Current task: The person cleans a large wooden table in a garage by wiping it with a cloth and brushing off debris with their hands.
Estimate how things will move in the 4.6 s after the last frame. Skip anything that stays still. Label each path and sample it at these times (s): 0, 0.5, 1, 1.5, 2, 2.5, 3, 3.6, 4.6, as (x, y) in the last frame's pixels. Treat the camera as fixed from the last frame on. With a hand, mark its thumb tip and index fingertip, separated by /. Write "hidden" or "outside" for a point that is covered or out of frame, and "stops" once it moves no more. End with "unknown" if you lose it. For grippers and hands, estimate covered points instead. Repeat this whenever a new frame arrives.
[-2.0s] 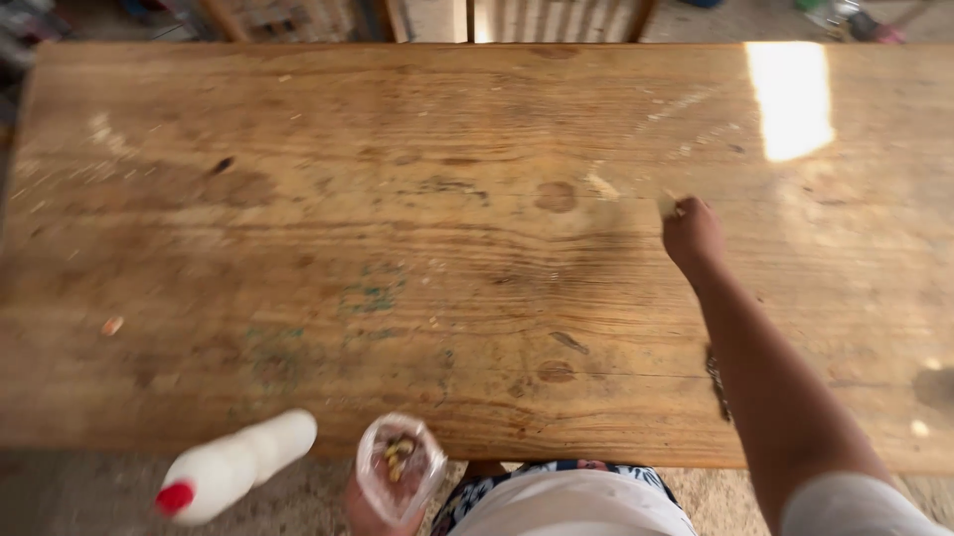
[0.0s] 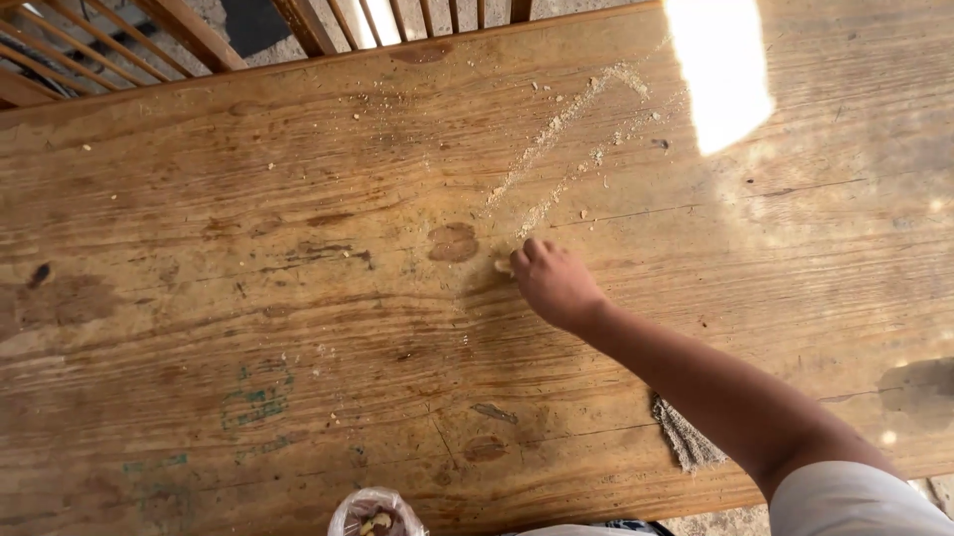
flat pale yellow scrap: (505, 266) (597, 94) (467, 294) (198, 512) outside outside outside outside outside
right hand: (527, 270)/(526, 263) (619, 107)/(615, 98) (482, 300)/(493, 297) outside/(230, 493) outside outside outside outside outside

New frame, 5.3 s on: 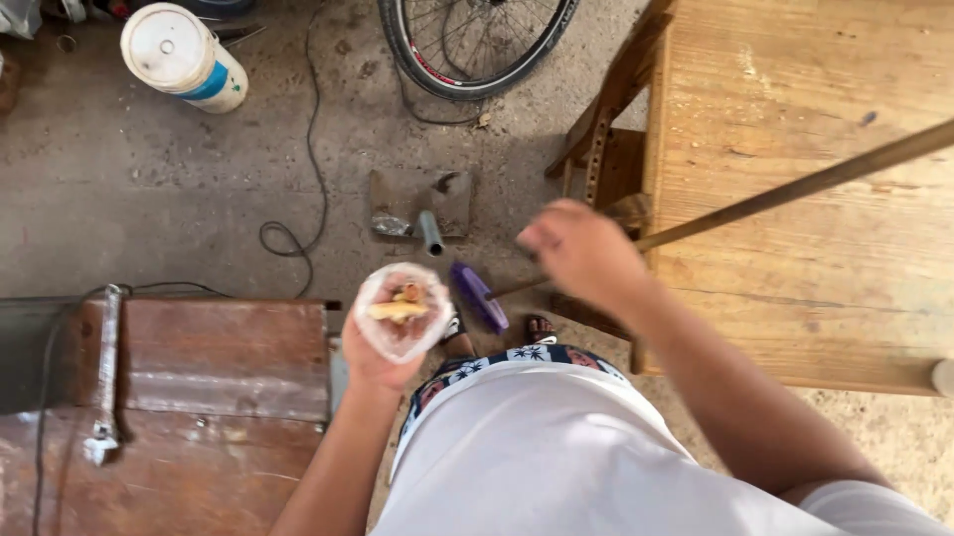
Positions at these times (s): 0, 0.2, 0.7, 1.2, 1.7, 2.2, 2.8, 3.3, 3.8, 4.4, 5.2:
small cup lined with a clear plastic bag: (401, 311) (304, 315) (265, 366) (252, 365) (245, 350) (254, 253) (271, 102) outside outside outside outside
flat pale yellow scrap: (396, 310) (300, 315) (262, 364) (249, 363) (241, 348) (251, 251) (268, 100) outside outside outside outside
small round orange scrap: (410, 293) (336, 297) (318, 354) (312, 356) (307, 344) (296, 252) (313, 162) outside outside outside outside
metal dustpan with upright handle: (420, 205) (420, 205) (419, 205) (381, 197) (365, 204) (375, 196) (375, 196) hidden hidden hidden hidden
left hand: (371, 283)/(401, 280) (268, 295)/(299, 285) (225, 358)/(255, 334) (212, 361)/(245, 334) (206, 344)/(238, 317) (214, 236)/(246, 216) (230, 79)/(264, 73) outside outside outside outside
right hand: (520, 241)/(527, 237) (475, 241)/(476, 242) (402, 243)/(411, 246) (349, 245)/(358, 248) (326, 220)/(349, 235) (449, 113)/(474, 122) (548, 9)/(552, 22) outside (731, 35)/(761, 37) outside (681, 97)/(702, 141)

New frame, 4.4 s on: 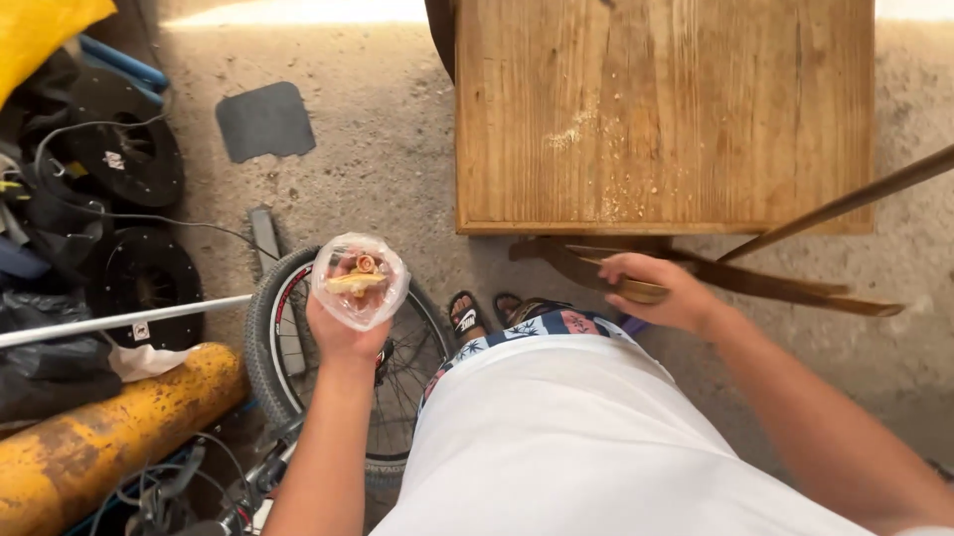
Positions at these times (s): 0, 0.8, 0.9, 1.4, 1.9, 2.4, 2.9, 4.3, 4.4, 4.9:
small cup lined with a clear plastic bag: (359, 280) (412, 239) (408, 247) (409, 288) (410, 306) (423, 314) (444, 311) (464, 294) (471, 293) (505, 275)
flat pale yellow scrap: (355, 281) (407, 240) (404, 249) (406, 289) (408, 307) (421, 313) (440, 310) (461, 293) (468, 293) (500, 274)
small round orange scrap: (365, 264) (419, 226) (416, 235) (416, 275) (417, 291) (430, 299) (450, 295) (469, 281) (476, 281) (510, 266)
pile of pale crumbs: (581, 141) (581, 141) (581, 141) (591, 119) (613, 105) (613, 105) (613, 105) (613, 105) (613, 105) (562, 125)
left hand: (325, 264)/(346, 251) (384, 215)/(412, 211) (382, 226)/(407, 221) (389, 270)/(406, 259) (387, 287)/(404, 277) (402, 294)/(418, 286) (422, 292)/(438, 281) (446, 274)/(469, 267) (451, 272)/(474, 267) (489, 252)/(510, 255)
right hand: (607, 301)/(608, 282) (659, 212)/(691, 183) (656, 205)/(696, 178) (540, 168)/(562, 140) (707, 121)/(738, 104) (645, 130)/(669, 89) (597, 115)/(627, 73) (616, 159)/(654, 131) (613, 157)/(654, 130) (547, 168)/(565, 128)

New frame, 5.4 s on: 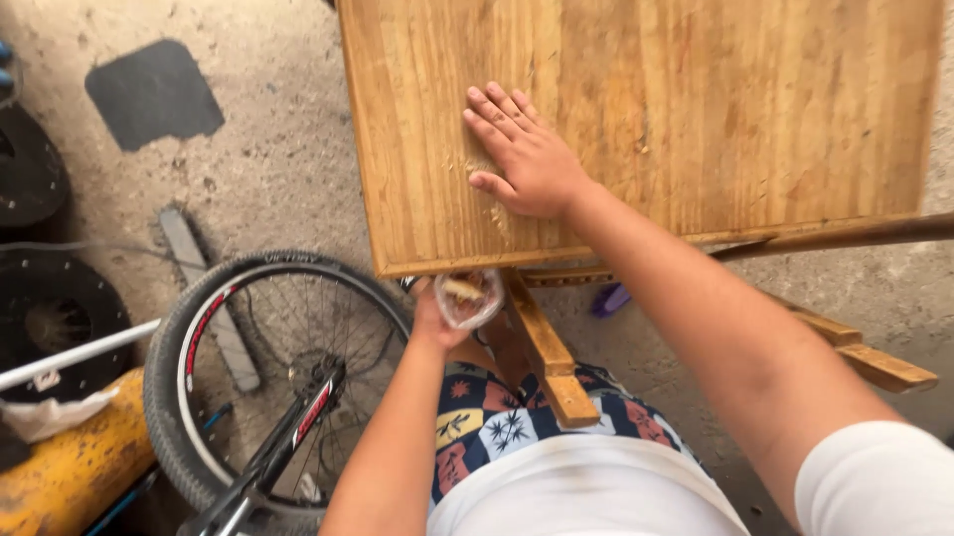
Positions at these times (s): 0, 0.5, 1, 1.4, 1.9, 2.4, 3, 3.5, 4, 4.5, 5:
small cup lined with a clear plastic bag: (468, 295) (481, 286) (480, 283) (483, 283) (478, 284) (465, 288) (474, 283) (448, 296) (452, 289) (449, 294) (490, 284)
pile of pale crumbs: (492, 201) (479, 209) (468, 216) (474, 228) (480, 240) hidden hidden hidden hidden hidden hidden
left hand: (446, 265)/(473, 258) (444, 237)/(480, 230) (440, 240)/(475, 232) (444, 244)/(475, 231) (435, 244)/(469, 234) (442, 251)/(468, 236) (439, 252)/(462, 232) (425, 264)/(447, 248) (417, 257)/(445, 241) (431, 264)/(464, 247) (460, 255)/(482, 248)
right hand: (467, 187)/(464, 113) (452, 248)/(436, 184) (472, 212)/(460, 144) (439, 230)/(410, 211) (498, 162)/(448, 170) (443, 265)/(415, 263) (454, 243)/(433, 236) (422, 282)/(400, 282) (420, 185)/(414, 120) (439, 266)/(426, 257) (634, 165)/(657, 119)

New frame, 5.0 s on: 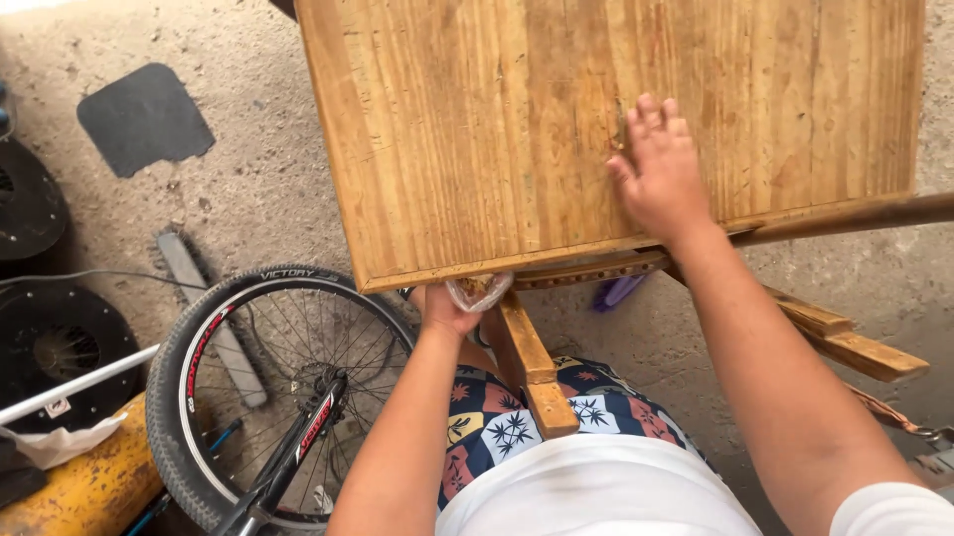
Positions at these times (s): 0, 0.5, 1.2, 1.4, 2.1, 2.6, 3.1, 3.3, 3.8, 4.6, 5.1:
small cup lined with a clear plastic bag: (477, 289) (493, 284) (475, 289) (455, 296) (286, 326) (180, 142) (79, 66) (46, 21) outside outside outside
flat pale yellow scrap: hidden hidden hidden (448, 290) (282, 326) (175, 140) (76, 63) (42, 21) outside outside outside
left hand: (444, 262)/(468, 253) (435, 252)/(461, 244) (444, 258)/(473, 246) (429, 276)/(454, 267) (267, 314)/(282, 300) (144, 125)/(163, 109) (38, 27)/(61, 11) outside outside outside outside
right hand: (607, 162)/(627, 114) (532, 250)/(552, 184) (496, 269)/(480, 260) (491, 266)/(496, 263) (365, 315)/(357, 321) (465, 157)/(500, 123) (482, 171)/(546, 152) (481, 157)/(551, 142) (446, 126)/(514, 140) outside outside

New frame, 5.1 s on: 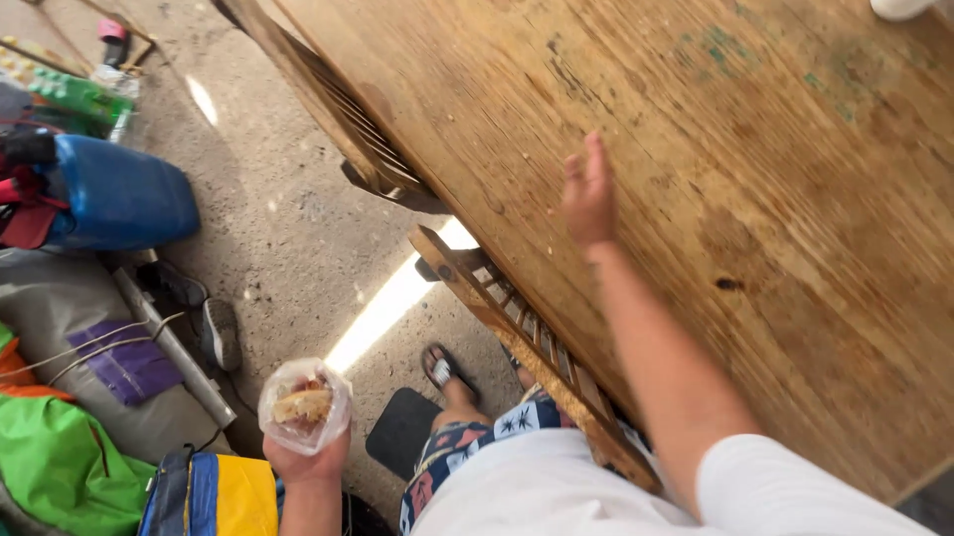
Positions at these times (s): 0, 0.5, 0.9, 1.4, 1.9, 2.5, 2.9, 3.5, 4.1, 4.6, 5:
small cup lined with a clear plastic bag: (304, 405) (324, 273) (315, 233) (315, 275) (413, 313) (457, 322) (493, 313) (493, 308) (492, 302) (464, 271) (470, 259)
flat pale yellow scrap: (301, 405) (322, 271) (316, 230) (314, 274) (414, 311) (458, 319) (495, 307) hidden hidden hidden hidden
wooden chair with spindle back: (529, 357) (529, 357) (501, 309) (490, 419) outside outside stops
left hand: (272, 396)/(288, 374) (297, 255)/(325, 241) (297, 209)/(325, 206) (306, 255)/(337, 254) (405, 294)/(436, 295) (459, 297)/(473, 309) (491, 291)/(507, 309) (504, 275)/(525, 289) (498, 283)/(518, 291) (475, 254)/(495, 259) (466, 235)/(484, 234)
right hand: (573, 159)/(589, 136) (665, 344)/(692, 340) (497, 375)/(547, 352) outside/(522, 500) outside (585, 456)/(600, 435) (526, 221)/(532, 186) (489, 259)/(519, 240) (502, 283)/(521, 266) (457, 273)/(477, 248) (492, 164)/(517, 137)

